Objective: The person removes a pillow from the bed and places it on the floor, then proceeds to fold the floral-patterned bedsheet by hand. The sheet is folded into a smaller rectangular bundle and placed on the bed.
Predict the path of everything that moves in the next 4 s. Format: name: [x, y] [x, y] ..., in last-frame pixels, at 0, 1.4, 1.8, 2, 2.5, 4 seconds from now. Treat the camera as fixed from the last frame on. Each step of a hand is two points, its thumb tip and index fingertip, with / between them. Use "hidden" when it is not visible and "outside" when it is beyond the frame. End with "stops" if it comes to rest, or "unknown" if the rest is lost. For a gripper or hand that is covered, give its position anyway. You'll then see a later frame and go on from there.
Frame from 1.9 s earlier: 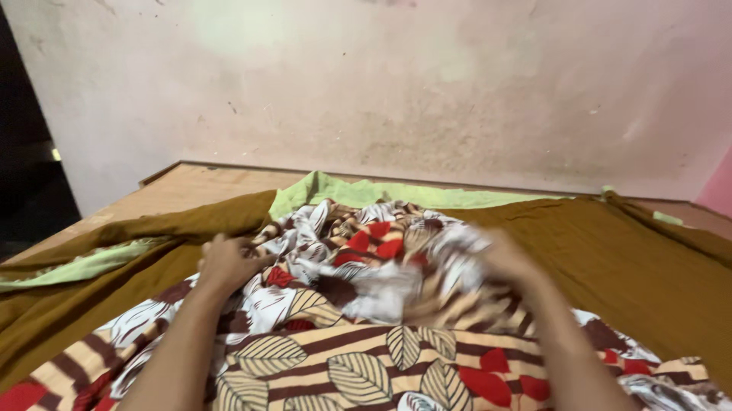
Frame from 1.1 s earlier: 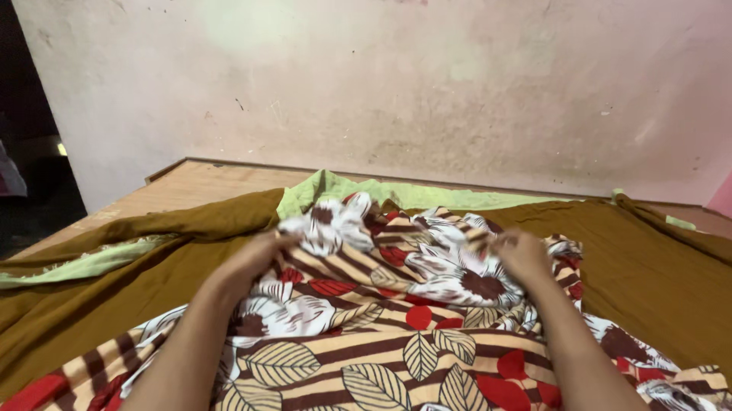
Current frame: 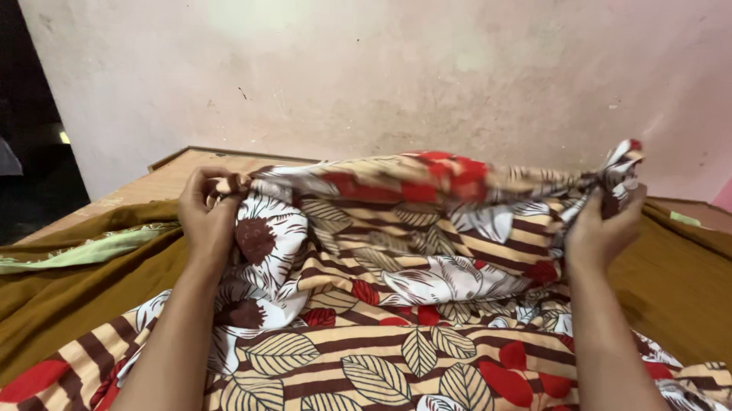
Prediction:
floral striped bedsheet: [395, 303] [380, 304] [381, 304] [379, 298] [383, 297] [380, 303]
left hand: [248, 197]/[243, 178] [279, 240]/[208, 210] [246, 215]/[238, 210] [233, 191]/[226, 204] [213, 180]/[236, 196] [242, 201]/[251, 212]
right hand: [579, 190]/[592, 184] [482, 244]/[514, 262] [514, 213]/[522, 223] [545, 194]/[550, 216] [572, 191]/[554, 198] [519, 218]/[503, 232]

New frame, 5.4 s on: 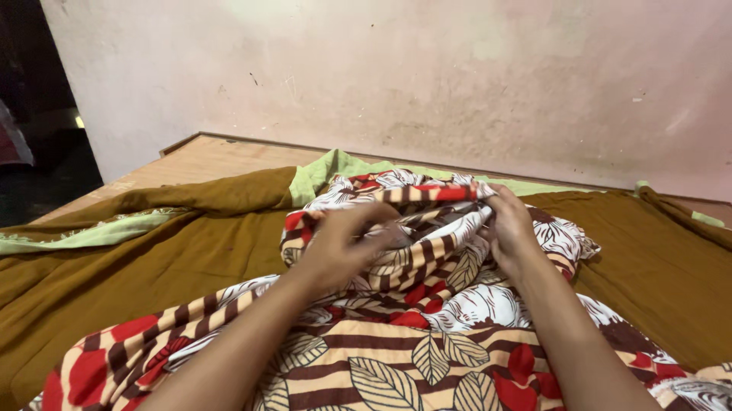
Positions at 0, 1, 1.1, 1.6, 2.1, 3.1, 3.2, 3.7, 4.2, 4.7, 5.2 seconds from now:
floral striped bedsheet: [406, 306] [376, 306] [375, 306] [413, 295] [399, 311] [407, 310] [405, 310] [402, 296] [404, 302] [400, 301] [408, 295]
left hand: [391, 241]/[389, 220] [308, 182]/[311, 161] [300, 176]/[314, 166] [343, 211]/[333, 202] [359, 281]/[358, 246] [359, 288]/[359, 275] [357, 295]/[356, 277] [225, 174]/[232, 193] [278, 211]/[268, 226] [262, 211]/[262, 226] [244, 187]/[252, 196]
right hand: [488, 195]/[477, 187] [321, 202]/[343, 159] [316, 206]/[326, 158] [520, 65]/[506, 62] [426, 252]/[396, 194] [529, 225]/[530, 214] [520, 204]/[521, 198] [475, 109]/[479, 105] [531, 241]/[549, 260] [506, 230]/[521, 248] [629, 203]/[626, 189]

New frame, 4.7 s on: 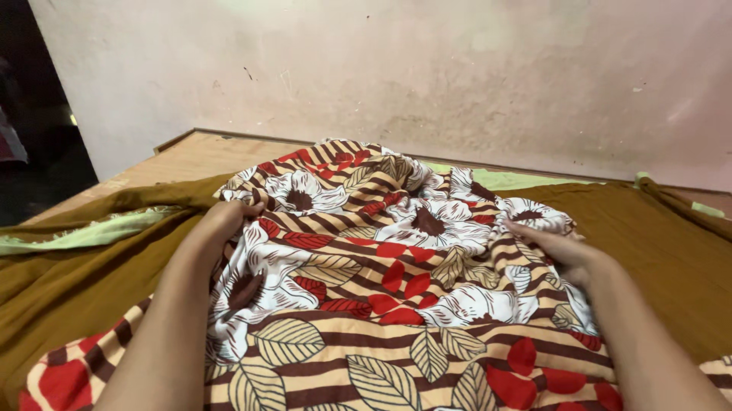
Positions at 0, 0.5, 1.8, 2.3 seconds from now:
floral striped bedsheet: [400, 297] [408, 292] [396, 276] [409, 309]
left hand: [261, 205]/[261, 220] [241, 180]/[250, 190] [193, 27]/[205, 45] [189, 163]/[203, 178]
right hand: [509, 225]/[524, 244] [636, 199]/[633, 185] [673, 93]/[649, 100] [631, 198]/[627, 212]

